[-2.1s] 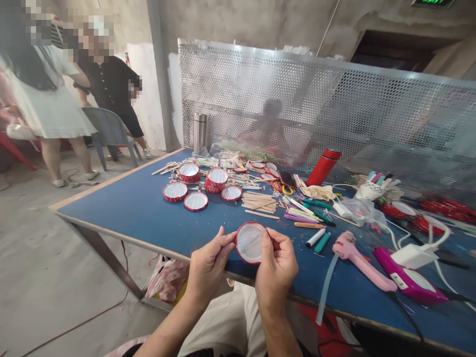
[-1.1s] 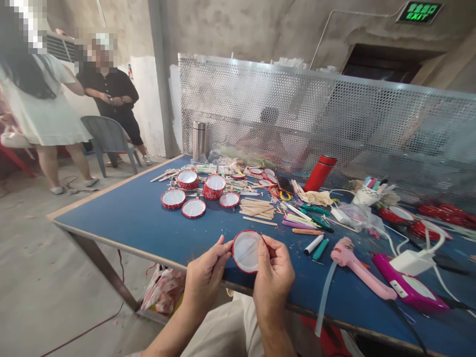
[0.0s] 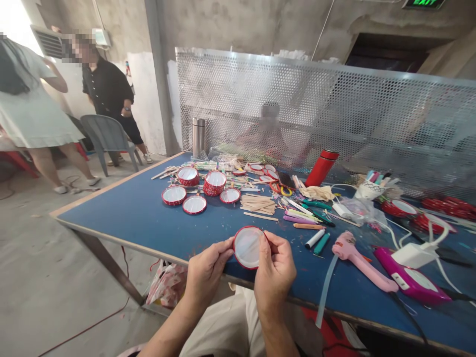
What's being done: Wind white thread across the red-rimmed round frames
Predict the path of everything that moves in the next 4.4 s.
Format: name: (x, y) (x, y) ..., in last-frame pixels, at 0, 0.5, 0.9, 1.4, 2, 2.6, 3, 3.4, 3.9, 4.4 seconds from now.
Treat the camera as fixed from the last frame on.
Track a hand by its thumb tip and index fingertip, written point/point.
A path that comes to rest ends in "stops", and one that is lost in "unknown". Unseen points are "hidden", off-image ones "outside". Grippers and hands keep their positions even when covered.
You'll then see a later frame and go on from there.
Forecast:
left hand: (229, 248)/(237, 243) (227, 248)/(236, 244) (227, 247)/(234, 243) (226, 245)/(229, 238) (229, 250)/(231, 245) (229, 250)/(231, 247) (237, 254)/(231, 246) (237, 255)/(230, 248) (236, 254)/(232, 246) (240, 258)/(228, 248)

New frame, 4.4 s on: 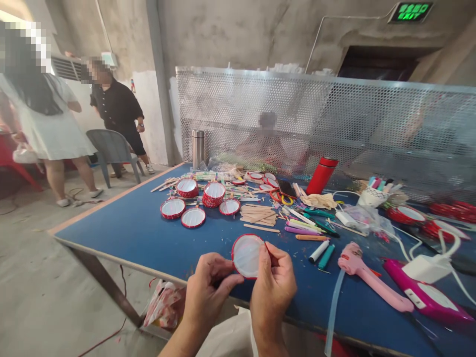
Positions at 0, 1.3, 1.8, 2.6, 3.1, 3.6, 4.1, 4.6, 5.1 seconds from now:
red-rimmed round frame: (249, 256) (236, 277) (234, 278) (229, 287) (221, 305) (217, 313) (221, 311) (220, 307) (230, 288)
white thread: hidden hidden hidden hidden (240, 273) (236, 285) (240, 279) (242, 272) (242, 291)
left hand: (239, 276)/(227, 264) (242, 258)/(241, 266) (241, 258)/(239, 261) (235, 260)/(235, 268) (231, 280)/(238, 273) (232, 288)/(241, 282) (236, 283)/(234, 288) (237, 276)/(234, 284) (234, 262)/(236, 269)
right hand: (266, 247)/(265, 245) (352, 215)/(356, 226) (330, 217)/(334, 213) (303, 226)/(305, 231) (237, 279)/(243, 288) (235, 288)/(237, 295) (242, 271)/(246, 279) (252, 269)/(256, 280) (252, 302)/(246, 311)

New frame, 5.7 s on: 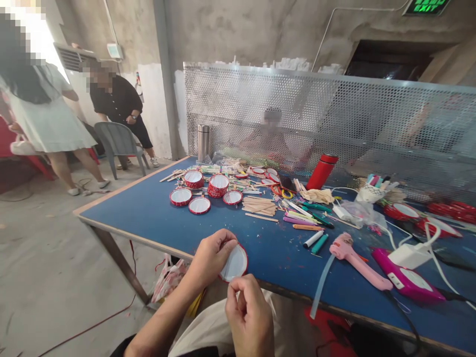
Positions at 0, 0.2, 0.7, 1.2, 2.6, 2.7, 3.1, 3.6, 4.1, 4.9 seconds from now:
red-rimmed round frame: (233, 262) (232, 262) (233, 260) (233, 259) (230, 260) (230, 260) (230, 260) (231, 260) (229, 260) (223, 238)
left hand: (234, 240)/(236, 247) (234, 241)/(235, 247) (233, 239)/(235, 244) (233, 238)/(235, 243) (237, 249)/(237, 240) (236, 248)/(238, 245) (236, 249)/(238, 241) (237, 247)/(236, 247) (240, 253)/(239, 253) (233, 222)/(230, 229)
right hand: (236, 287)/(229, 295) (233, 291)/(226, 300) (231, 286)/(228, 291) (233, 287)/(230, 296) (239, 255)/(236, 254) (239, 256)/(235, 256) (240, 257)/(235, 256) (242, 256)/(237, 258) (241, 257)/(235, 261) (290, 199)/(293, 197)

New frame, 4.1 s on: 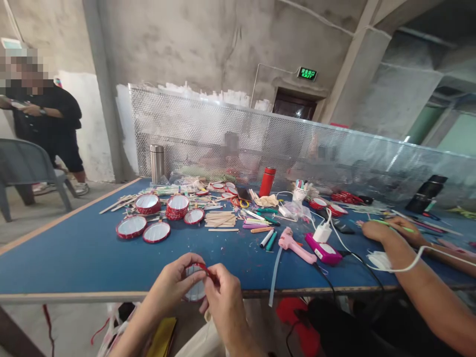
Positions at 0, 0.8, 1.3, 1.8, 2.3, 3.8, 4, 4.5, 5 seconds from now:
red-rimmed round frame: (195, 282) (186, 261) (186, 259) (185, 264) (184, 282) (183, 275) (183, 274) (183, 278) (185, 279)
white thread: hidden hidden hidden hidden (200, 252) (211, 253) (208, 253) (202, 253) (196, 253)
left hand: (205, 270)/(204, 271) (196, 241)/(193, 249) (189, 240)/(189, 250) (189, 242)/(191, 251) (193, 261)/(199, 250) (191, 251)/(190, 248) (191, 252)/(190, 248) (192, 254)/(192, 253) (194, 256)/(194, 259)
right hand: (206, 274)/(201, 281) (247, 208)/(249, 207) (248, 214)/(250, 211) (255, 206)/(254, 207) (205, 247)/(205, 252) (219, 248)/(216, 252) (240, 207)/(243, 209) (227, 216)/(229, 220) (196, 250)/(199, 256)

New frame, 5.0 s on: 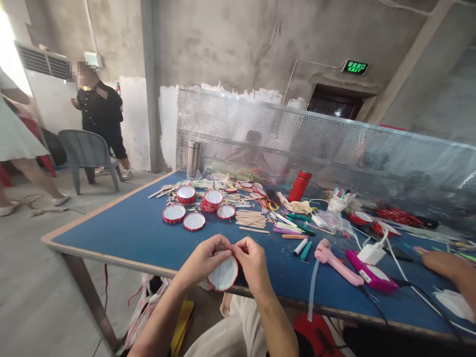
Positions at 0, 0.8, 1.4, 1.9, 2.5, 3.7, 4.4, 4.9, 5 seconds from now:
red-rimmed round frame: (222, 271) (222, 274) (220, 270) (218, 274) (219, 265) (219, 261) (220, 265) stops
white thread: (232, 248) (233, 251) (231, 249) (230, 250) (233, 251) (221, 261) hidden hidden hidden
left hand: (231, 251)/(230, 253) (233, 250)/(233, 251) (230, 246)/(227, 252) (232, 247)/(226, 256) (229, 239)/(224, 248) (219, 236)/(217, 243) (222, 242)/(222, 249) stops
right hand: (233, 245)/(234, 251) (232, 250)/(235, 254) (234, 248)/(233, 252) (236, 245)/(237, 249) (242, 257)/(239, 267) (233, 271)/(230, 276) (233, 262)/(232, 253) (231, 261)/(226, 256) (231, 262)/(226, 256)

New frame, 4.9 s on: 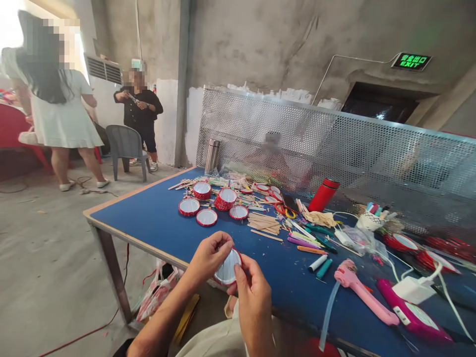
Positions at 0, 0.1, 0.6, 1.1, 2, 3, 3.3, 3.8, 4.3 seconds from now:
red-rimmed round frame: (228, 266) (228, 266) (228, 265) (227, 264) (227, 264) (240, 255) (241, 255) (275, 253) (285, 259)
left hand: (233, 242)/(231, 249) (233, 242)/(231, 249) (232, 241)/(237, 243) (235, 250)/(235, 251) (239, 252)/(237, 243) (245, 279)/(240, 236) (242, 275)/(240, 237) (236, 254)/(237, 235) (243, 266)/(228, 280)
right hand: (238, 263)/(234, 257) (238, 263)/(234, 257) (238, 264)/(236, 256) (239, 264)/(236, 256) (240, 266)/(237, 255) (256, 253)/(250, 246) (253, 255)/(250, 245) (291, 253)/(293, 248) (253, 269)/(254, 282)

